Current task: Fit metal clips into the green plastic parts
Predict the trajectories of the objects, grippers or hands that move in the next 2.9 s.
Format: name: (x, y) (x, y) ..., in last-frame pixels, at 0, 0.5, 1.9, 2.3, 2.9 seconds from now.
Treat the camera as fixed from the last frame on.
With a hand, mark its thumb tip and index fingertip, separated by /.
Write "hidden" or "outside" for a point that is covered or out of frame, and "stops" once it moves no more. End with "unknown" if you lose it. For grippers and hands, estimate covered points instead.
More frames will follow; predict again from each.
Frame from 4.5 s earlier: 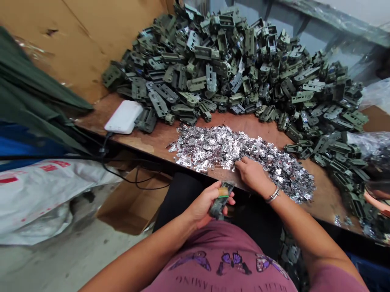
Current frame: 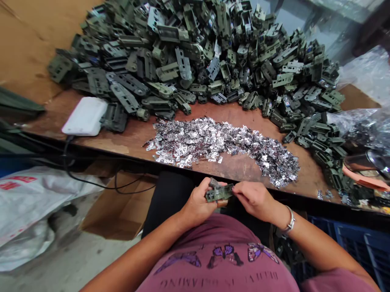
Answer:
green plastic part: (219, 193) (218, 193) (200, 189) (207, 189) (206, 196)
small metal clip: (231, 188) (229, 188) (219, 175) (217, 182) hidden
left hand: (226, 202)/(224, 187) (223, 202)/(221, 189) (216, 186)/(215, 180) unknown
right hand: (239, 192)/(233, 194) (233, 190)/(231, 190) (222, 178)/(225, 179) (221, 185)/(217, 185) (221, 194)/(212, 191)

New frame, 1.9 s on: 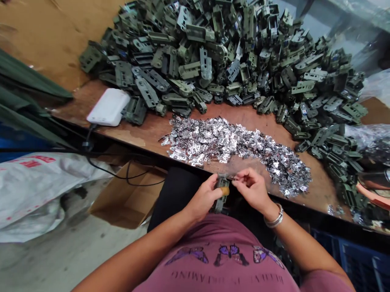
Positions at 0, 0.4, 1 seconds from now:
right hand: (235, 181)/(237, 182) (234, 189)/(230, 188) (233, 198)/(225, 194)

